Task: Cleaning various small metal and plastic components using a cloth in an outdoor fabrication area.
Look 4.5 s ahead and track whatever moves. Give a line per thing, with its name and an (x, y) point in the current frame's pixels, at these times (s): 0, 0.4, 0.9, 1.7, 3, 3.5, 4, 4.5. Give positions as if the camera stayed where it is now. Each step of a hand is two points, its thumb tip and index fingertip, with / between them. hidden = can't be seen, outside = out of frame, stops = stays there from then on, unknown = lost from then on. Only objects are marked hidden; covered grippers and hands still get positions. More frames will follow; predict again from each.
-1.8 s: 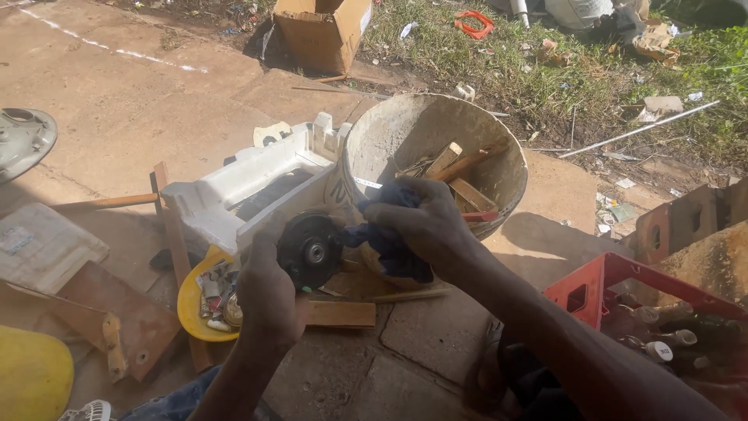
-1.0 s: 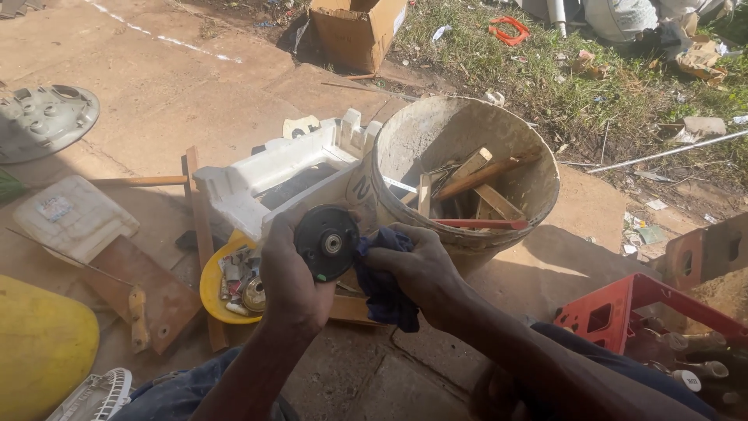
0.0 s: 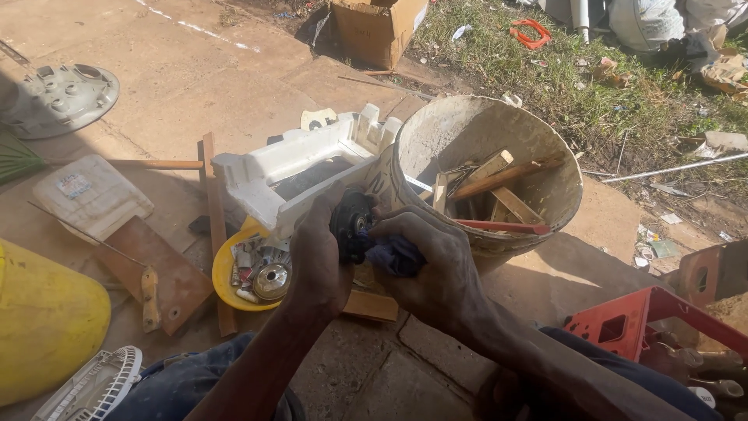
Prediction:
dark blue cloth: (393, 254) (373, 288) (406, 269) (376, 276) (388, 272) (389, 276) (387, 277) (436, 236)
left hand: (335, 191)/(366, 187) (345, 193)/(372, 197) (325, 182)/(357, 186) (318, 195)/(348, 186) (309, 194)/(341, 173) (317, 195)/(344, 174) (321, 201)/(348, 177) (319, 193)/(353, 176)
right hand: (371, 272)/(372, 241) (350, 307)/(357, 268) (385, 280)/(381, 247) (362, 287)/(364, 248) (375, 289)/(371, 242) (375, 278)/(376, 242) (363, 288)/(367, 254) (423, 230)/(422, 213)

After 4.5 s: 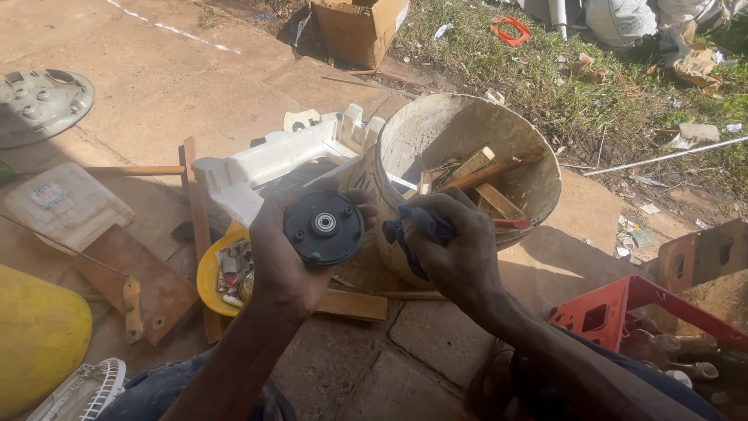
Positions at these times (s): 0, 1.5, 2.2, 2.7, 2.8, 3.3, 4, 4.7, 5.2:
black round disc with center bearing: (323, 228) hidden (328, 241) (320, 242) (326, 243) (329, 244) (326, 244) (326, 244) (355, 223)
dark blue cloth: (418, 234) (384, 270) (409, 261) (397, 276) (401, 262) (394, 267) (394, 273) (392, 268) (422, 237)
left hand: (298, 195)/(333, 177) (362, 224)/(381, 204) (320, 203)/(352, 184) (313, 206)/(341, 191) (314, 205)/(343, 191) (321, 203)/(348, 196) (322, 196)/(348, 187) (322, 203)/(351, 196) (323, 195)/(345, 187)
right hand: (405, 229)/(404, 212) (361, 257)/(356, 251) (388, 230)/(388, 227) (372, 244)/(369, 235) (370, 236)/(368, 224) (372, 240)/(372, 233) (373, 236)/(372, 229) (365, 247)/(368, 238) (410, 206)/(406, 209)

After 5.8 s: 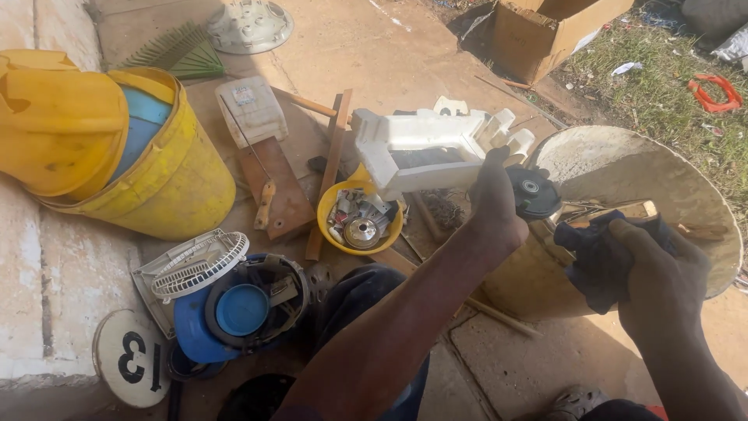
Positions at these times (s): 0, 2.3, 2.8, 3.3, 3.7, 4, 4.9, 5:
black round disc with center bearing: (529, 193) (282, 286) (282, 286) (282, 286) (282, 286) (282, 286) (282, 286) hidden
dark blue cloth: (605, 257) hidden hidden (663, 330) (668, 315) (682, 322) (665, 253) (620, 241)
dark gray finned impeller disc: hidden hidden hidden (379, 210) (360, 217) (358, 215) (569, 200) (628, 195)
shiny round metal cap: (362, 232) (362, 232) (353, 215) hidden hidden hidden (413, 218) (413, 218)
left hand: (501, 153)/(517, 158) (397, 239)/(392, 238) (401, 222)/(393, 226) (373, 215)/(369, 214) (348, 213)/(346, 208) (344, 212)/(342, 209) (670, 182)/(677, 234) (624, 165)/(647, 199)

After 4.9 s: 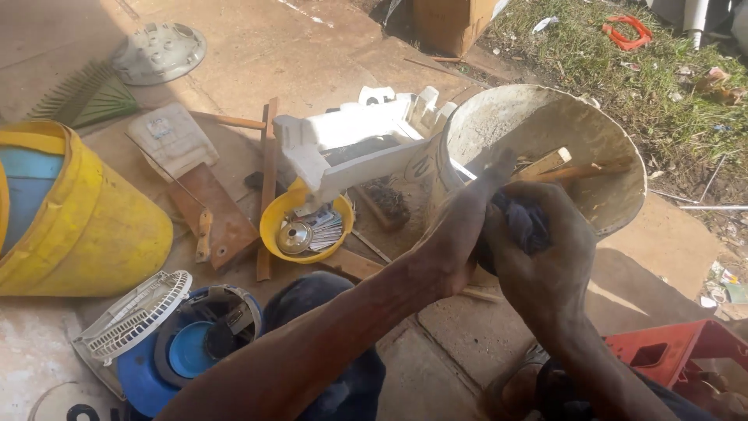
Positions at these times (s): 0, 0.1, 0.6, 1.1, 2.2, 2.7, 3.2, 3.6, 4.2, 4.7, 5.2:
dark blue cloth: (520, 225) (476, 224) (512, 222) (492, 233) (464, 248) (456, 249) (449, 270) (470, 250) (443, 239) (424, 257) (424, 255)
dark gray finned impeller disc: (433, 190) (474, 177) (423, 197) (434, 214) (431, 239) (427, 249) (418, 246) (413, 239) (423, 246) hidden hidden
left hand: (505, 155)/(531, 201) (462, 148)/(492, 176) (394, 150)/(445, 154) (414, 176)/(445, 180) (443, 190)/(432, 209) (435, 207)/(446, 225) (419, 208)/(432, 224) (416, 199)/(427, 215) (435, 199)/(450, 218) (421, 203)/(439, 189) (428, 196)/(442, 185)
right hand: (489, 218)/(507, 199) (454, 235)/(465, 201) (492, 234)/(506, 196) (473, 237)/(481, 216) (453, 248)/(458, 226) (449, 248)/(454, 228) (435, 278)/(428, 249) (457, 256)/(456, 239) (432, 246)/(440, 225) (408, 273)/(407, 244) (394, 290)/(418, 216)

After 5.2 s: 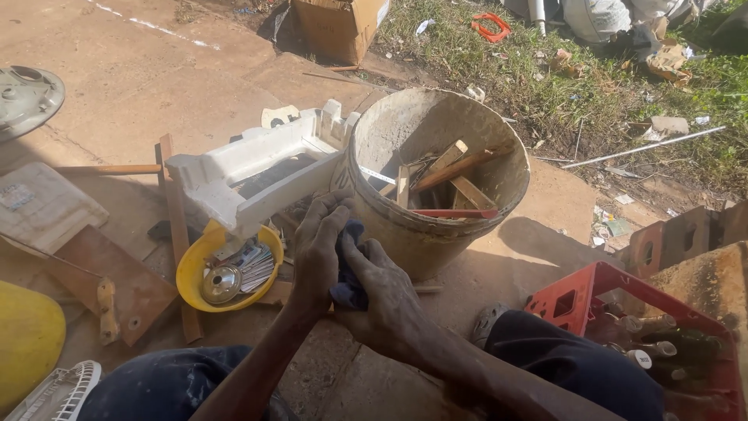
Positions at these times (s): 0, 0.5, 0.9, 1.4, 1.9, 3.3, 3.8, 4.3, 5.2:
dark blue cloth: (349, 271) (352, 262) (353, 279) (356, 271) (354, 271) (371, 255) (370, 267) (423, 221) (396, 275)
dark gray finned impeller disc: hidden hidden hidden (336, 227) (329, 224) (325, 232) (334, 249) (333, 255) (341, 245)
left hand: (341, 212)/(354, 197) (331, 210)/(359, 197) (346, 220)/(361, 201) (327, 209)/(358, 195) (312, 198)/(343, 187) (298, 199)/(339, 182) (324, 219)/(359, 205) (338, 210)/(352, 227) (312, 197)/(344, 183)
right hand: (326, 314)/(337, 233) (353, 300)/(339, 235) (346, 311)/(339, 252) (351, 309)/(336, 266) (350, 311)/(346, 244) (367, 283)/(364, 236) (364, 295)/(355, 248) (409, 237)/(410, 199) (367, 245)/(371, 249)

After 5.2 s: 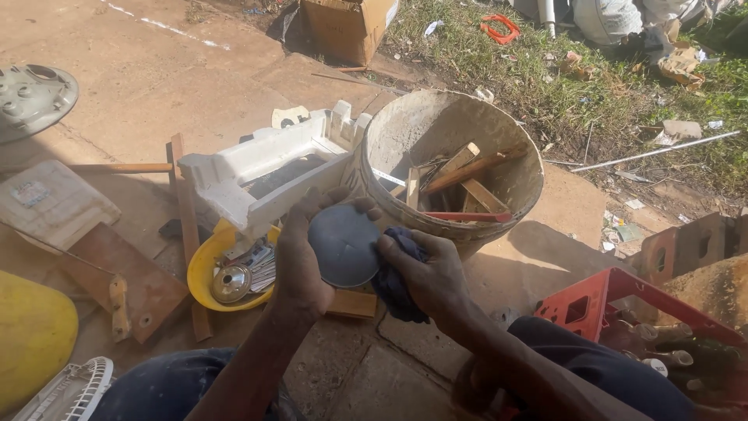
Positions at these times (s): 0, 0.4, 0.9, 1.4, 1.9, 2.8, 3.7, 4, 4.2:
dark blue cloth: (400, 275) (348, 254) (342, 258) (380, 241) (413, 230) (402, 245) (385, 285) (390, 295) (388, 298)
dark gray finned impeller disc: (345, 244) (339, 222) (351, 225) (354, 221) (356, 217) (352, 204) (155, 223) (135, 214) (140, 215)
left hand: (316, 195)/(348, 182) (308, 196)/(367, 204) (311, 184)/(360, 193) (366, 195)/(394, 212) (333, 188)/(350, 165) (354, 192)/(355, 172) (83, 198)/(140, 168) (91, 203)/(101, 156) (107, 212)/(109, 168)
right hand: (370, 245)/(375, 249) (335, 288)/(336, 239) (332, 278)/(336, 248) (371, 251)/(375, 227) (410, 225)/(413, 207) (383, 247)/(398, 224) (373, 259)/(377, 272) (373, 278)/(376, 277) (369, 284)/(373, 274)

